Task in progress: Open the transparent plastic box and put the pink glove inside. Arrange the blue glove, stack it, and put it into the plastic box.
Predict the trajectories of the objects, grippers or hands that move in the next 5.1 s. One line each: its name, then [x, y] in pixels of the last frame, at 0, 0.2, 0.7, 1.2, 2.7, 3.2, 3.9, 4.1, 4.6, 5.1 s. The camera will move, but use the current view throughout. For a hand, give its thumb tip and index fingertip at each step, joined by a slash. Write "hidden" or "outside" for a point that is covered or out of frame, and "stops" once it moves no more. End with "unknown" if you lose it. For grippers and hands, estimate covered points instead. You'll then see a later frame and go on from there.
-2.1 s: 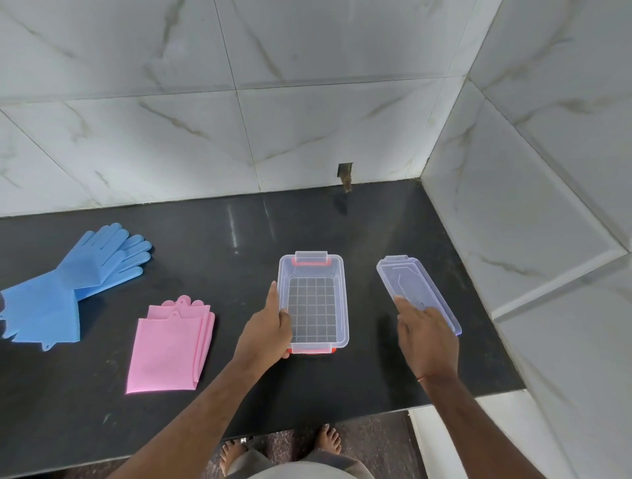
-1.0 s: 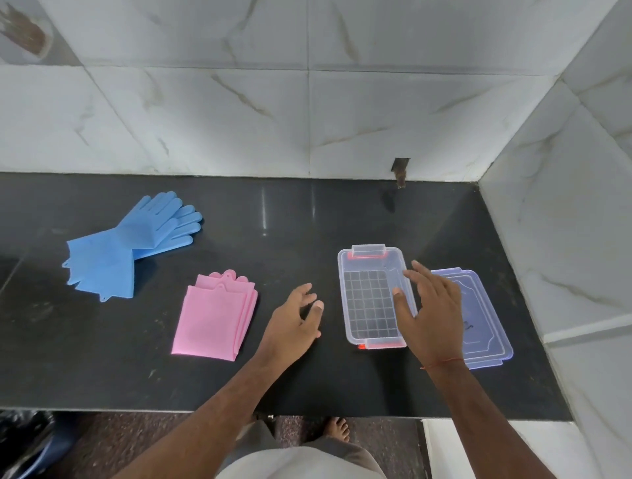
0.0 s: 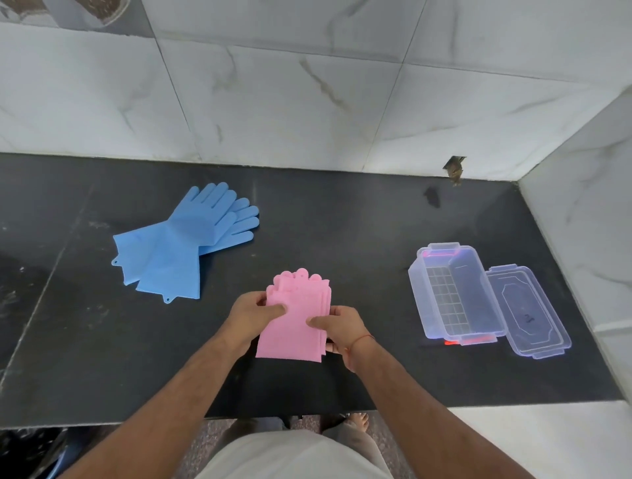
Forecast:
folded pink rubber gloves: [294, 316] [295, 314] [356, 292] [466, 285] [455, 293] [440, 284] [439, 292] [454, 295] stops
left hand: [282, 306]/[274, 297] [285, 298]/[277, 291] [341, 279]/[330, 269] [452, 282]/[432, 256] [469, 304]/[453, 290] [454, 317]/[439, 301] [452, 293]/[450, 266] [436, 275]/[435, 236] [285, 261]/[268, 224] [186, 265]/[147, 244]
right hand: [309, 322]/[313, 316] [312, 321]/[316, 312] [377, 286]/[387, 275] [487, 280]/[496, 269] [463, 305]/[458, 296] [446, 319]/[445, 297] [452, 281]/[447, 273] [431, 264]/[432, 247] [295, 260]/[297, 229] [207, 259]/[222, 248]

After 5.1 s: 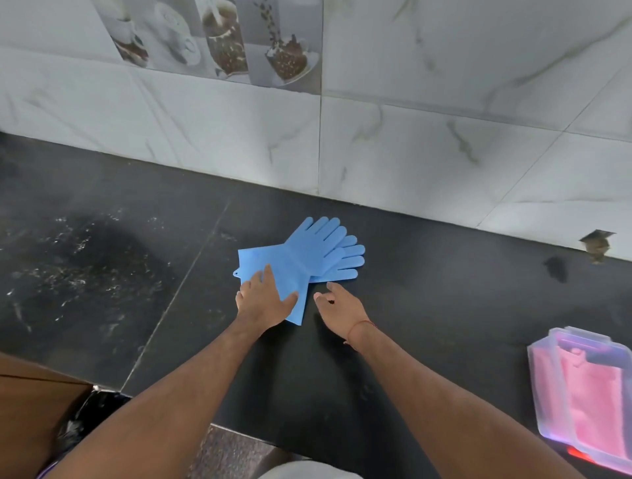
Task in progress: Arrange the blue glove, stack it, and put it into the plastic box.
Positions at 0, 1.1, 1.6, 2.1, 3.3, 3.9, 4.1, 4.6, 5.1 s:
blue rubber glove: [300, 265] [424, 317] [461, 332] [463, 362] [460, 358] [466, 357] stops
blue rubber glove: [321, 269] [321, 269] [321, 269] [321, 269] [321, 269] [303, 267] [305, 262] [351, 283] [384, 317]
left hand: [295, 292]/[265, 265] [425, 284]/[423, 295] [459, 320]/[472, 311] [441, 335]/[452, 320] [453, 366]/[451, 329] [318, 289]/[320, 259] [319, 274]/[322, 257] [350, 267]/[354, 279] [372, 306]/[368, 298]
right hand: [318, 292]/[328, 282] [414, 351]/[400, 303] [502, 340]/[508, 332] [471, 369]/[481, 351] [465, 369]/[478, 341] [369, 314]/[373, 301] [344, 296]/[348, 289] [357, 282]/[356, 281] [402, 315]/[418, 299]

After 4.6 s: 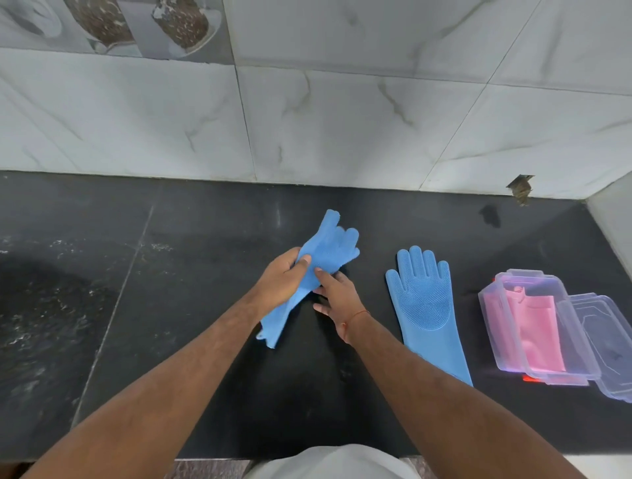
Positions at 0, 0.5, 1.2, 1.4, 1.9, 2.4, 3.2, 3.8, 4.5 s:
blue rubber glove: [429, 315] [429, 315] [429, 315] [429, 315] [429, 315] [429, 315] [414, 323] [371, 313] [347, 321]
blue rubber glove: [310, 274] [348, 300] [357, 318] [358, 321] [366, 331] [367, 338] [388, 355] [388, 355] [359, 343]
left hand: [306, 255]/[313, 267] [335, 289]/[329, 282] [335, 319]/[306, 277] [336, 320]/[311, 282] [332, 320]/[299, 280] [354, 314]/[344, 282] [396, 312]/[391, 284] [351, 283]/[359, 273] [324, 290]/[331, 282]
right hand: [316, 268]/[314, 268] [366, 292]/[378, 272] [367, 339]/[372, 321] [368, 356]/[372, 327] [373, 363]/[376, 352] [423, 334]/[432, 324] [425, 303]/[428, 294] [365, 302]/[365, 293] [368, 309]/[367, 286]

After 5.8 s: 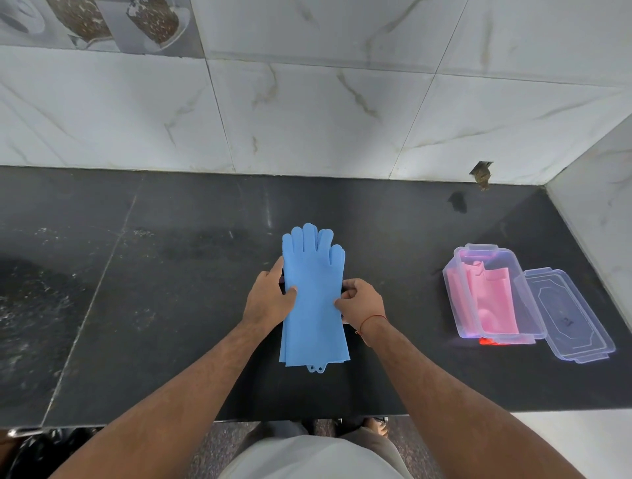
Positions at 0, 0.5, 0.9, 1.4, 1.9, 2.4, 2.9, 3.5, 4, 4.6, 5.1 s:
blue rubber glove: [314, 296] [313, 299] [313, 300] [313, 307] [313, 341] [313, 329] [314, 286] [319, 273] stops
blue rubber glove: [308, 300] [314, 302] [313, 304] [312, 311] [311, 343] [310, 328] [311, 280] [321, 264] [322, 256] [320, 254] [324, 272]
left hand: [296, 285]/[287, 258] [297, 341]/[285, 334] [287, 342]/[283, 344] [296, 353]/[292, 350] [291, 409]/[286, 361] [281, 384]/[292, 365] [293, 278]/[286, 279] [302, 257]/[292, 242] [319, 281]/[320, 250] [312, 277]/[316, 248] [301, 276]/[278, 264]
right hand: [340, 302]/[341, 288] [341, 339]/[344, 336] [342, 344]/[345, 346] [339, 355]/[342, 333] [349, 405]/[327, 386] [334, 369]/[329, 359] [337, 284]/[336, 282] [341, 262]/[344, 258] [314, 275]/[322, 247] [320, 277]/[327, 253] [340, 274]/[369, 266]

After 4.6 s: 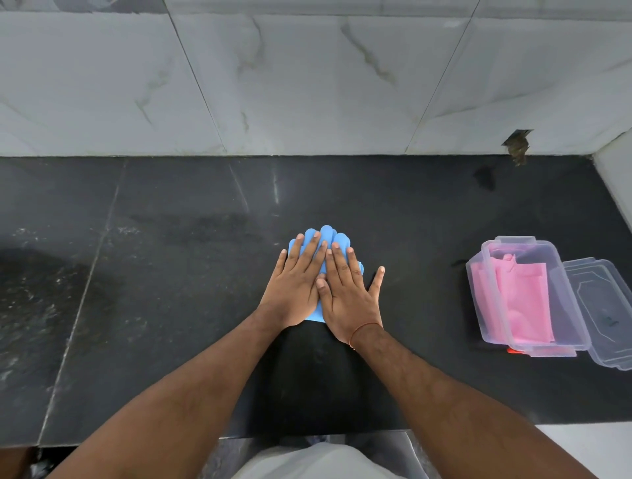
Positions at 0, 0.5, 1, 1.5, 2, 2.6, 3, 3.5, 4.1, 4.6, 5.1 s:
blue rubber glove: [322, 275] [324, 278] [320, 290] [352, 288] [477, 288] [569, 300] [566, 305] [544, 296] [548, 291] [532, 292] [534, 292]
blue rubber glove: [320, 281] [324, 289] [319, 298] [352, 297] [478, 298] [569, 308] [565, 312] [541, 304] [548, 297] [532, 296] [534, 295]
left hand: [316, 276]/[321, 243] [304, 276]/[278, 260] [307, 284]/[307, 281] [344, 280]/[333, 256] [463, 281]/[448, 257] [544, 304]/[524, 266] [548, 308]/[535, 262] [517, 289]/[502, 251] [529, 313]/[527, 256] [526, 308]/[523, 259] [522, 307]/[514, 259]
right hand: [325, 279]/[333, 249] [348, 274]/[382, 261] [330, 299]/[336, 289] [363, 289]/[376, 274] [490, 279]/[499, 262] [573, 296]/[587, 279] [561, 300]/[576, 275] [548, 301]/[577, 272] [531, 290]/[538, 258] [511, 275]/[511, 253] [516, 277]/[510, 254]

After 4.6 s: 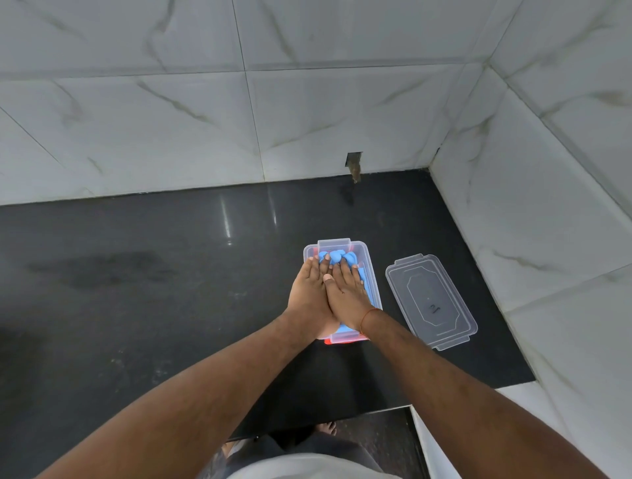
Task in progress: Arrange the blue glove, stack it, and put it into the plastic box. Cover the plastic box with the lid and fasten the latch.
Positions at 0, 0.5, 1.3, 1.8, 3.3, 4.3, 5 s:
transparent plastic box: [342, 290] [342, 290] [329, 290] [307, 297] [306, 299] stops
transparent plastic lid: [432, 301] [432, 301] [432, 301] [432, 301] [380, 307] [304, 261] [307, 293]
blue rubber glove: [342, 288] [341, 288] [329, 293] [306, 298] [305, 301] [300, 304] [300, 304]
blue rubber glove: [342, 292] [341, 291] [331, 296] [310, 297] [310, 301] [304, 304] [304, 304]
left hand: [344, 304]/[340, 261] [342, 303]/[336, 262] [291, 263]/[291, 260] [270, 320]/[266, 298] [263, 306]/[263, 297] [228, 263]/[254, 276] [263, 291]/[268, 290]
right hand: [330, 276]/[338, 257] [330, 277]/[333, 257] [354, 312]/[357, 317] [349, 271]/[344, 274] [411, 321]/[403, 322] [334, 291]/[315, 273] [352, 293]/[357, 282]

